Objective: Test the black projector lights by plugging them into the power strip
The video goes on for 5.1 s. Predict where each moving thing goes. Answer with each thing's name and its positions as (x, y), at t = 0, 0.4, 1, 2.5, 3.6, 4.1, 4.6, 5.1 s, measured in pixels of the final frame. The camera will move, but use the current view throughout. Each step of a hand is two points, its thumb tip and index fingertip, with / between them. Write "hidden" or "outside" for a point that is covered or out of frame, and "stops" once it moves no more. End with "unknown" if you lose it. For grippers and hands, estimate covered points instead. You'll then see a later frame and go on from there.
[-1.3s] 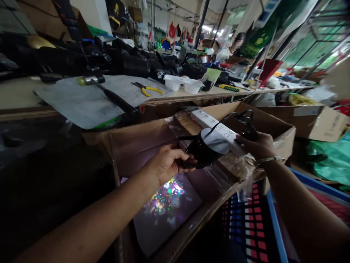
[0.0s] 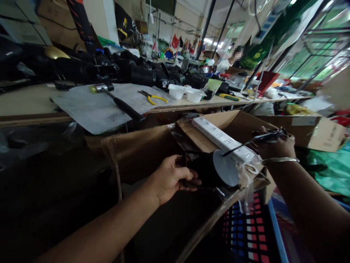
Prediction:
black projector light: (214, 172) (228, 237) outside hidden hidden hidden hidden hidden
left hand: (193, 178)/(192, 163) outside/(214, 230) outside unknown

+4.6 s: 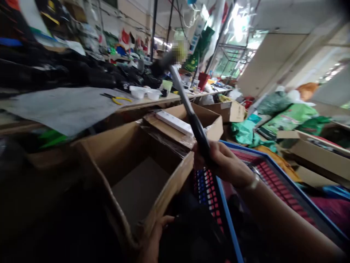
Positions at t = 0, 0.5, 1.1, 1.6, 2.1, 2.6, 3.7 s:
mallet with yellow tip and black handle: (189, 111) outside outside hidden hidden hidden outside
right hand: (201, 141)/(190, 149) outside outside unknown

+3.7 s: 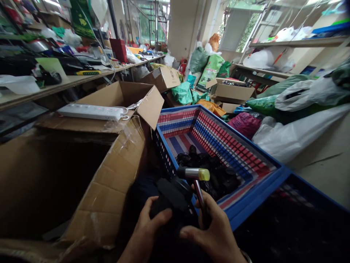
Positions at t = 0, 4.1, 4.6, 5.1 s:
black projector light: hidden hidden (206, 172) (152, 161)

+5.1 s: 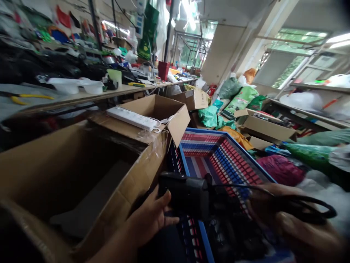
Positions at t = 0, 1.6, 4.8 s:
black projector light: (186, 194) (113, 165) (110, 147)
left hand: (169, 191)/(171, 184) (76, 174)/(78, 174) (91, 152)/(89, 154)
right hand: (274, 206)/(257, 187) (163, 165)/(162, 166) (137, 125)/(137, 127)

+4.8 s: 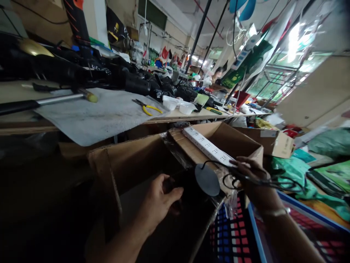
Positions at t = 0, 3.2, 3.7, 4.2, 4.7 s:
right hand: (236, 174)/(231, 173) outside outside unknown

